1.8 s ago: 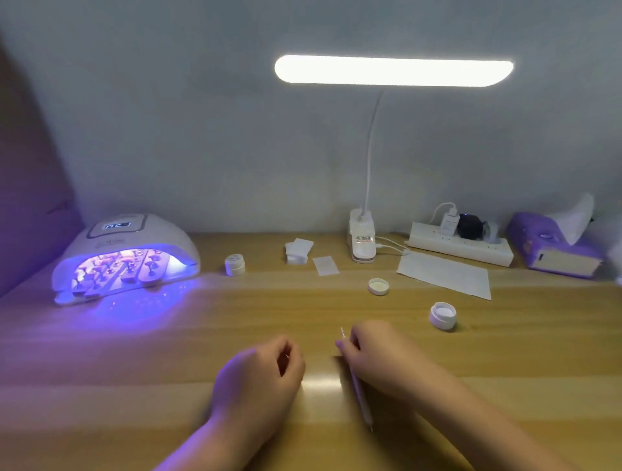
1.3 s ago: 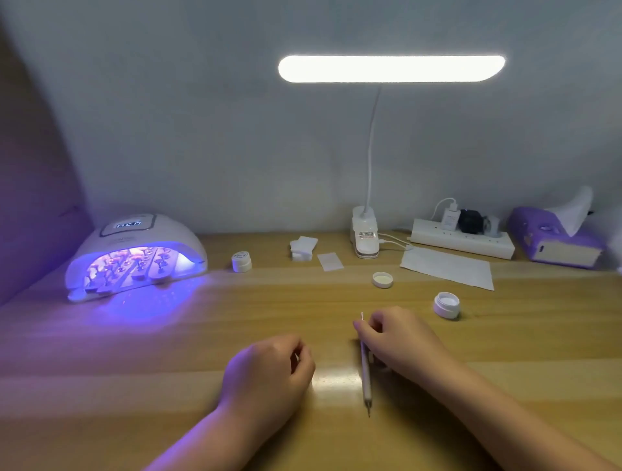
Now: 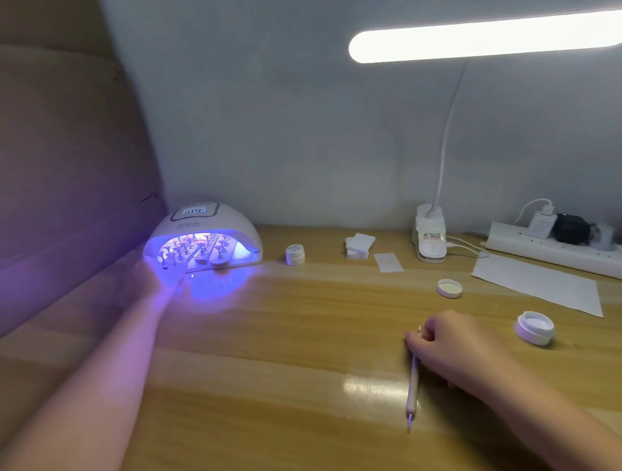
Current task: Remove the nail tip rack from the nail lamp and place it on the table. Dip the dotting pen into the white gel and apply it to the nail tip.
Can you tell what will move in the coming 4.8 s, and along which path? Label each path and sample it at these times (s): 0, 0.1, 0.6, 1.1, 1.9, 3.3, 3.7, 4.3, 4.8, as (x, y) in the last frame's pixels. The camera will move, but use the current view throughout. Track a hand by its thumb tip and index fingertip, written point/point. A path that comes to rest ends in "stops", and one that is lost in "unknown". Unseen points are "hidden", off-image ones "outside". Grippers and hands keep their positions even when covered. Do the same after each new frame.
white dotting pen: (414, 381) (415, 383) (416, 380) (433, 374) (465, 370) (339, 276) (359, 282) (376, 287) (361, 280)
wooden nail tip rack: (185, 254) (186, 256) (181, 261) (188, 280) (411, 314) (408, 317) (422, 325) (486, 371) (486, 371)
wooden nail tip rack: (170, 254) (171, 256) (165, 259) (168, 275) (411, 303) (433, 319) stops
pink nail tip on metal stand: hidden hidden hidden hidden (373, 306) (387, 313) (392, 317) (413, 331) (413, 331)
left hand: (185, 265)/(170, 281) (191, 266)/(173, 279) (189, 266)/(163, 284) (175, 291)/(150, 293) (390, 323)/(375, 297) (349, 267)/(359, 266) (372, 276)/(384, 268) (387, 285)/(396, 267) (362, 273)/(375, 270)
right hand: (408, 327)/(432, 352) (407, 327)/(431, 348) (408, 329)/(431, 351) (408, 320)/(426, 350) (462, 316)/(474, 350) (461, 324)/(461, 314) (455, 322)/(460, 324) (496, 308)/(514, 286) (512, 331)/(536, 284)

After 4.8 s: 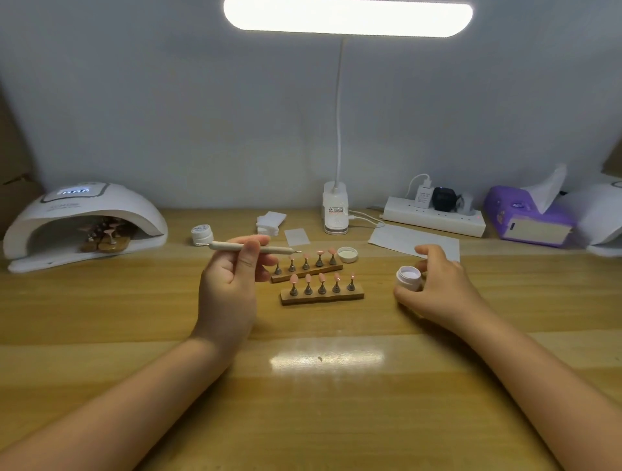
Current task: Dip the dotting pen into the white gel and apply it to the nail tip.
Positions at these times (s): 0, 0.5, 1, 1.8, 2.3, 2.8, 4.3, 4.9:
white dotting pen: (251, 248) (251, 227) (272, 223) (274, 226) (250, 219) (266, 221) (274, 257) (260, 252)
wooden nail tip rack: (322, 295) (322, 295) (322, 295) (322, 295) (322, 295) (322, 295) (338, 291) (319, 300)
open white gel jar: (409, 279) (358, 262) (329, 267) (325, 269) (326, 266) (347, 260) (391, 279) (391, 279)
pink nail tip on metal stand: (294, 286) (294, 286) (294, 286) (294, 286) (294, 286) (294, 286) (317, 292) (321, 288)
left hand: (249, 239)/(265, 238) (251, 215)/(276, 218) (296, 224)/(306, 229) (297, 221)/(306, 229) (251, 199)/(270, 218) (255, 215)/(277, 218) (284, 252)/(297, 246) (265, 241)/(284, 240)
right hand: (394, 285)/(413, 244) (343, 280)/(367, 214) (313, 293)/(341, 207) (311, 297)/(338, 211) (311, 292)/(344, 205) (333, 275)/(367, 208) (312, 293)/(316, 292) (322, 288)/(318, 286)

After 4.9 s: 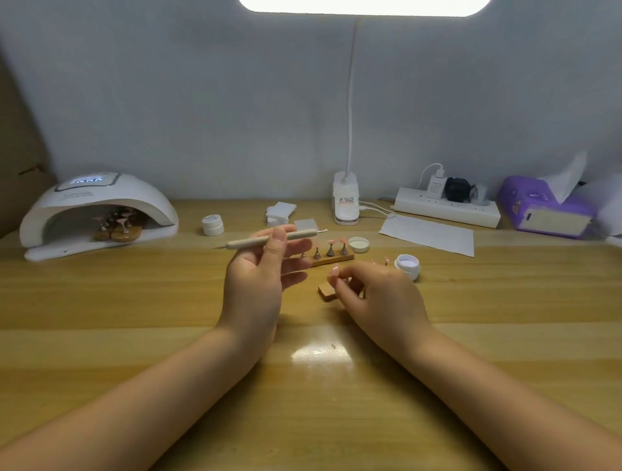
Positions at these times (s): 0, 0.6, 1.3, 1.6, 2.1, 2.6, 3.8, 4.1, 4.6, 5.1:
white dotting pen: (272, 239) (272, 258) (275, 273) (276, 275) (272, 276) (273, 275) (277, 276) stops
pink nail tip on metal stand: (334, 276) (336, 275) (335, 267) (333, 269) (339, 263) (341, 264) (337, 273) stops
left hand: (278, 228)/(296, 228) (299, 244)/(298, 249) (305, 258)/(316, 255) (305, 259)/(316, 258) (300, 259)/(312, 254) (302, 259)/(312, 254) (322, 262)/(319, 262) stops
right hand: (334, 276)/(330, 275) (334, 276)/(329, 274) (333, 273)/(329, 270) (335, 271)/(330, 265) (337, 271)/(336, 264) (340, 270)/(337, 263) (333, 277)/(331, 271) stops

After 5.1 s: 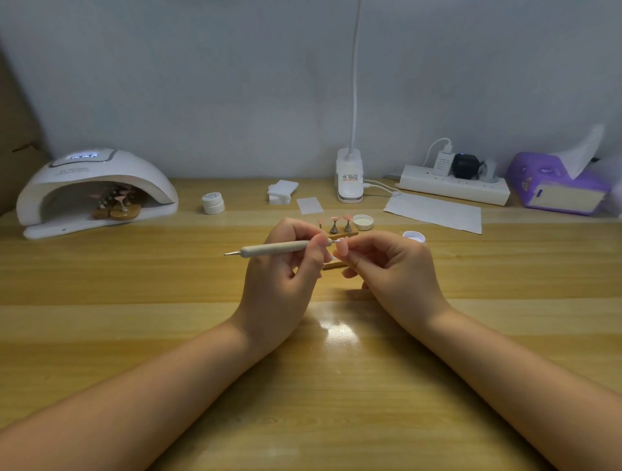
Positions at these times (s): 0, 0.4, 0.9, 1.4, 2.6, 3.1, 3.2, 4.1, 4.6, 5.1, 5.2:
left hand: (323, 234)/(325, 238) (323, 236)/(325, 238) (311, 231)/(317, 233) (322, 242)/(328, 241) (317, 235)/(323, 234) (321, 244)/(330, 245) (321, 243)/(330, 245) (318, 239)/(324, 240) (323, 243)/(329, 243) stops

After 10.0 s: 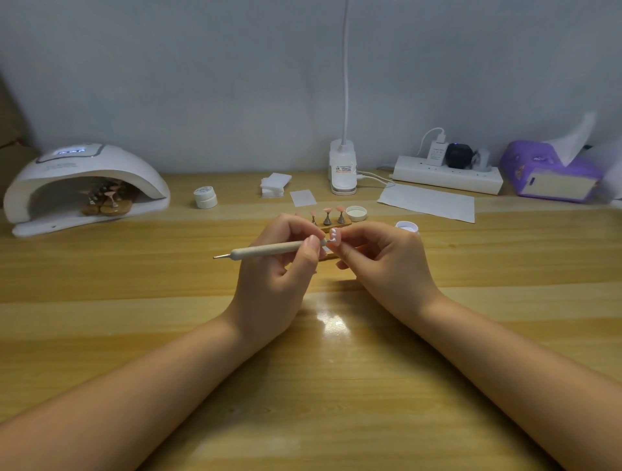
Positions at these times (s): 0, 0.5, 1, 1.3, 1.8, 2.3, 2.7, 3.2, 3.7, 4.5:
white dotting pen: (275, 249) (272, 248) (272, 241) (292, 243) (287, 243) (286, 245) (275, 252) (318, 295) (286, 253) (270, 179)
wooden nail tip rack: (329, 255) (329, 255) (329, 255) (330, 253) (327, 256) (349, 249) (358, 250) stops
open white gel jar: (407, 227) (407, 227) (407, 227) (407, 227) (407, 227) (407, 227) (407, 227) (407, 232) (411, 223) (340, 218)
left hand: (315, 237)/(323, 237) (316, 232)/(320, 232) (307, 221)/(314, 214) (313, 226)/(325, 216) (307, 227)/(322, 219) (307, 230)/(322, 221) (304, 235)/(324, 226) (351, 279)/(372, 261) (338, 234)/(355, 222) (311, 180)/(310, 188)
right hand: (332, 243)/(329, 234) (331, 243)/(328, 234) (331, 240)/(331, 237) (334, 233)/(332, 233) (330, 243)/(330, 245) (327, 248)/(331, 247) (370, 219)/(383, 220) (399, 242)/(421, 201) (398, 230)/(424, 191) (331, 243)/(352, 169)

